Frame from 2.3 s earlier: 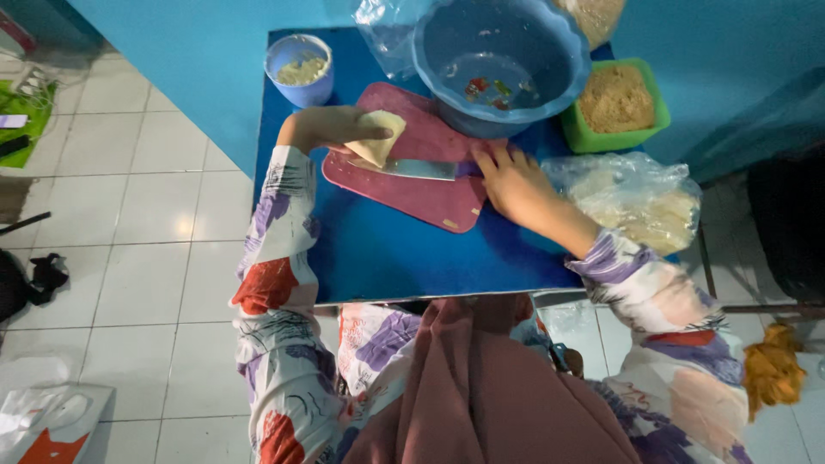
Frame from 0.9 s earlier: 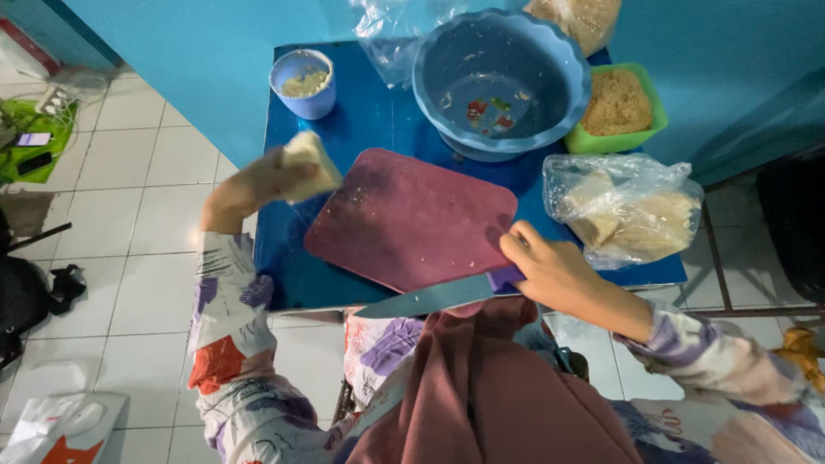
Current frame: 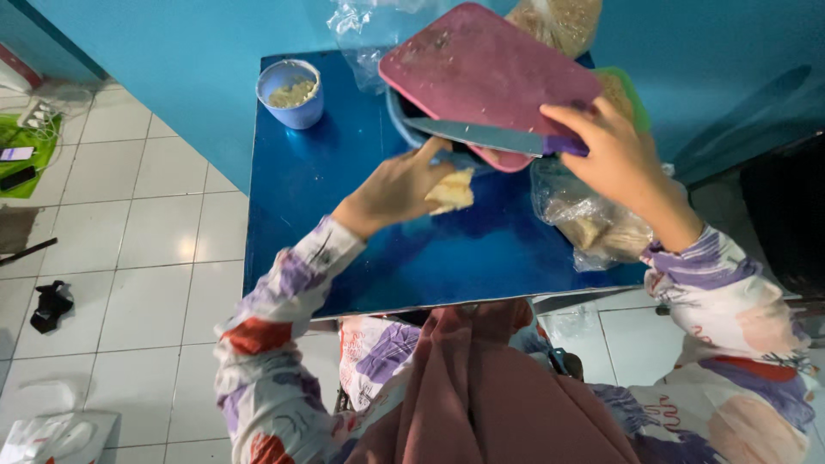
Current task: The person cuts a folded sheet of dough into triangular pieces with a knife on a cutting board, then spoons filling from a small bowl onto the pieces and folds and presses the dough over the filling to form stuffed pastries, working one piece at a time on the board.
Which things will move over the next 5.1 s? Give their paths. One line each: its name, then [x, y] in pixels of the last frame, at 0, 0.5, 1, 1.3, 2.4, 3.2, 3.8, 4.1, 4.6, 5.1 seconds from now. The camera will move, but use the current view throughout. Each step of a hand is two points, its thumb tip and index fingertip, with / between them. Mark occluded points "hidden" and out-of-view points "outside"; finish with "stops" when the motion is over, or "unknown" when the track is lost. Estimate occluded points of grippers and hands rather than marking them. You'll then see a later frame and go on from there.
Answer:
pink cutting board: [487, 80] [421, 173] [425, 198] [420, 212] [420, 212] [420, 212] [420, 212] [420, 212] [433, 206] [431, 207]
knife with purple handle: [503, 138] [462, 240] [466, 257] [494, 185] [494, 99] [492, 91] stops
stack of folded dough sheets: [450, 192] [422, 307] [319, 237] [380, 154] [420, 206] [426, 198] [430, 197] [425, 212] [429, 197] [431, 196]
large blue plastic basin: [445, 129] [405, 216] [423, 120] stops
clear plastic bag of dough wrappers: [599, 219] [599, 219] [599, 219] [599, 219] [599, 219] [597, 214] [565, 169] [563, 174] [591, 178] [591, 178]
left hand: [445, 207]/[453, 175] [420, 324]/[426, 282] [321, 266]/[329, 193] [377, 154]/[368, 115] [419, 207]/[417, 193] [410, 182]/[420, 160] [416, 183]/[420, 156] [404, 213]/[411, 179] [396, 254]/[376, 192] [444, 229]/[454, 168]
right hand: [560, 156]/[546, 109] [528, 239]/[495, 195] [529, 253]/[493, 212] [559, 213]/[536, 181] [501, 181]/[491, 142] [616, 219]/[610, 176] [589, 158]/[583, 136] [581, 165]/[588, 120] [546, 240]/[496, 202] [548, 234]/[500, 198]

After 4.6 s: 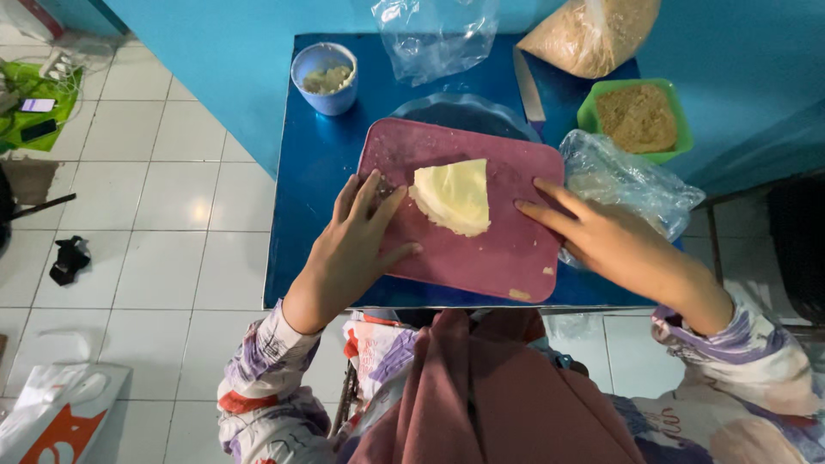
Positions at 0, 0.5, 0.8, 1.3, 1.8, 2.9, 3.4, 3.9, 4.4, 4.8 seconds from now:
stack of folded dough sheets: [454, 196] [456, 195] [412, 192] [397, 198] [397, 198] [416, 196] [423, 198] [408, 205] stops
small blue cup of filling: [326, 77] [326, 77] [326, 77] [328, 73] [331, 37] [587, 191] stops
left hand: [416, 250]/[401, 187] [465, 229]/[482, 170] [424, 227]/[431, 163] [358, 102]/[304, 27] [362, 90]/outside [435, 223]/[438, 168] [440, 215]/[433, 166] [464, 222]/[467, 179] [540, 69]/[530, 64] [518, 115]/[549, 103]
right hand: [566, 249]/[520, 206] [569, 243]/[525, 203] [562, 242]/[521, 201] [562, 252]/[529, 203] [576, 220]/[565, 163] [573, 241]/[626, 125] [576, 242]/[619, 127] [587, 240]/[642, 137] [416, 265]/[418, 222] [486, 226]/[501, 225]

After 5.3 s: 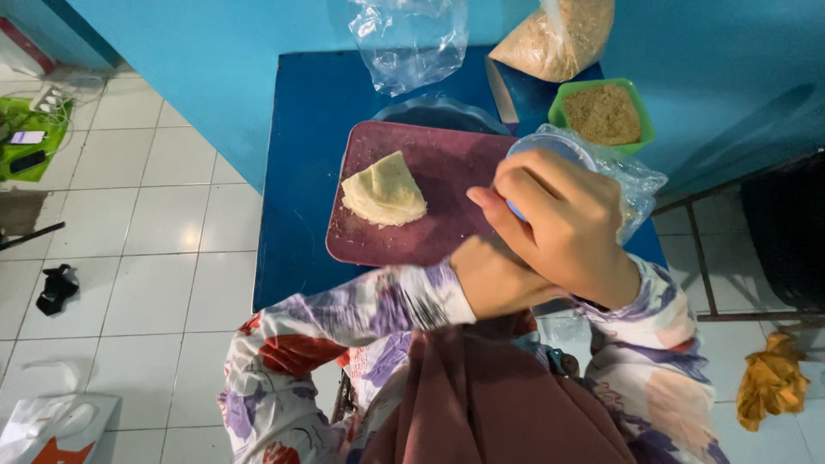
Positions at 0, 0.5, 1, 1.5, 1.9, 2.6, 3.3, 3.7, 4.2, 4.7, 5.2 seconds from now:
single triangular dough piece: hidden hidden hidden hidden hidden hidden hidden hidden hidden [429, 123] [452, 224]
small blue cup of filling: [548, 161] [548, 161] [548, 161] [548, 161] [548, 161] [545, 182] [593, 193] [604, 186] stops
left hand: [556, 295]/[562, 269] [538, 298]/[560, 289] [512, 251]/[516, 245] [390, 185]/[399, 163] [395, 210]/[397, 187] [388, 200]/[388, 188] [389, 195]/[385, 183] [380, 193]/[379, 183] [385, 212]/[385, 168] [386, 210]/[377, 177] [406, 212]/[413, 193]
right hand: [480, 192]/[507, 191] [461, 163]/[478, 159] [566, 177]/[563, 149] [466, 258]/[441, 242] [508, 224]/[505, 160] [551, 237]/[517, 131] [600, 249]/[577, 144] [481, 241]/[468, 202] [397, 214]/[402, 196] [445, 122]/[437, 120] [491, 253]/[472, 224]

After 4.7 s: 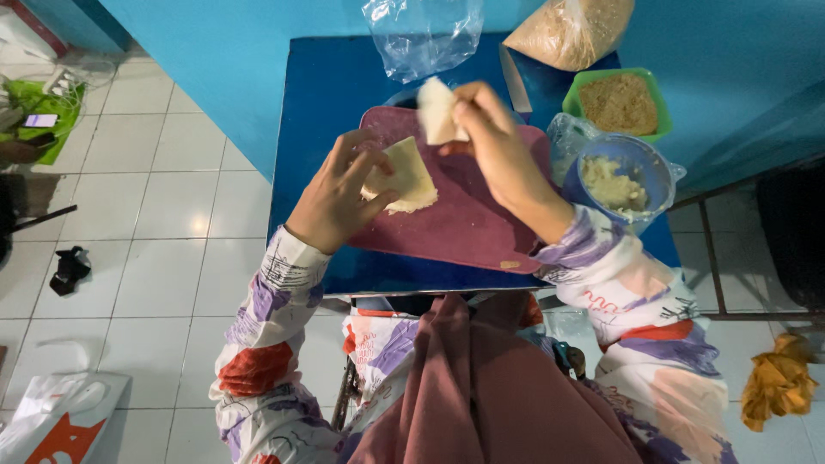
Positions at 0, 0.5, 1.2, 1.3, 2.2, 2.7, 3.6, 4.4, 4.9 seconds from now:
single triangular dough piece: [440, 111] [462, 212] [462, 204] [463, 207] [468, 209] [477, 203] stops
left hand: [394, 198]/[386, 164] [415, 201]/[422, 181] [367, 175]/[374, 157] [370, 182]/[376, 163] [378, 179]/[361, 155] [457, 251]/[471, 223] [453, 247]/[461, 219] [459, 250]/[469, 215] [464, 255]/[474, 222]
right hand: [456, 110]/[448, 108] [499, 244]/[480, 214] [476, 193]/[463, 174] [469, 191]/[460, 167] [480, 225]/[477, 205] [583, 198]/[581, 170] [483, 198]/[468, 178] [500, 196]/[488, 175] [575, 204]/[611, 141]

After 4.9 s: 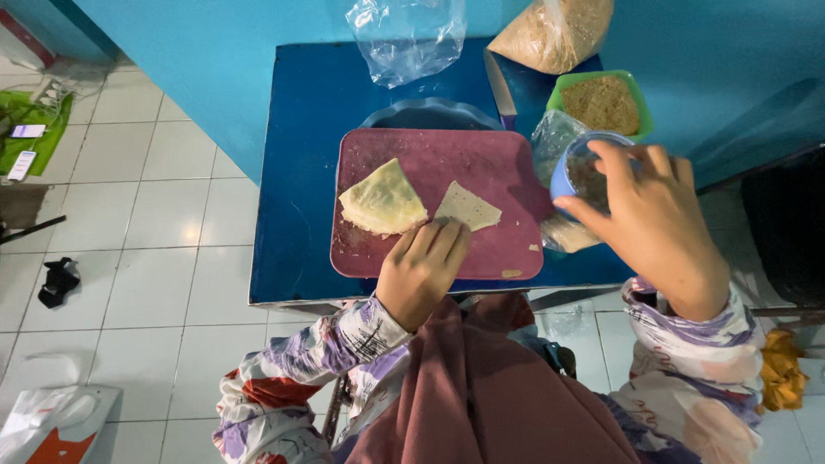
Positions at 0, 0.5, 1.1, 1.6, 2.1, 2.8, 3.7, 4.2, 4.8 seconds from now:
left hand: [453, 258]/[462, 225] [458, 261]/[465, 226] [457, 280]/[449, 221] [451, 273]/[446, 222] [450, 273]/[447, 221] [460, 284]/[458, 217] [456, 277]/[461, 222] [456, 274]/[460, 229] [460, 270]/[463, 222]
right hand: [561, 205]/[594, 143] [564, 199]/[570, 159] [567, 216]/[594, 149] [557, 212]/[565, 155] [564, 211]/[576, 156] [565, 211]/[579, 157] [481, 204]/[455, 164] [468, 224]/[426, 198] [481, 183]/[458, 142]

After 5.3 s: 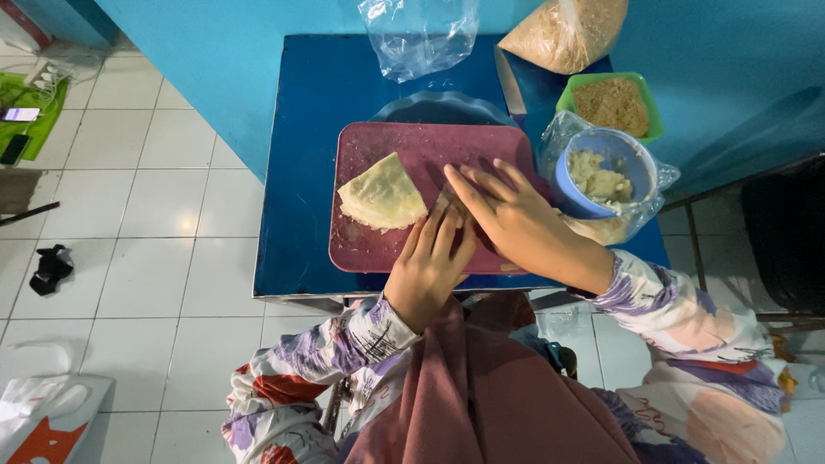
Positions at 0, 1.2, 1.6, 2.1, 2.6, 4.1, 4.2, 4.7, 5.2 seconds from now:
pink cutting board: [434, 197] [434, 197] [434, 197] [434, 197] [434, 197] [440, 174] [444, 159] [443, 136] [412, 240]
small blue cup of filling: [605, 173] [605, 173] [605, 173] [605, 173] [605, 173] [575, 158] [575, 139] [568, 123] [581, 236]
left hand: [464, 262]/[469, 219] [464, 271]/[470, 220] [465, 270]/[470, 217] [466, 275]/[467, 218] [464, 275]/[459, 226] [344, 168]/[350, 174] [351, 152]/[357, 159] [349, 113]/[350, 123] [299, 222]/[305, 207]
right hand: [479, 216]/[455, 167] [487, 207]/[468, 155] [481, 205]/[458, 166] [499, 225]/[468, 180] [599, 238]/[698, 129] [549, 202]/[642, 119] [549, 182]/[641, 100] [545, 164]/[631, 75] [552, 287]/[649, 186]

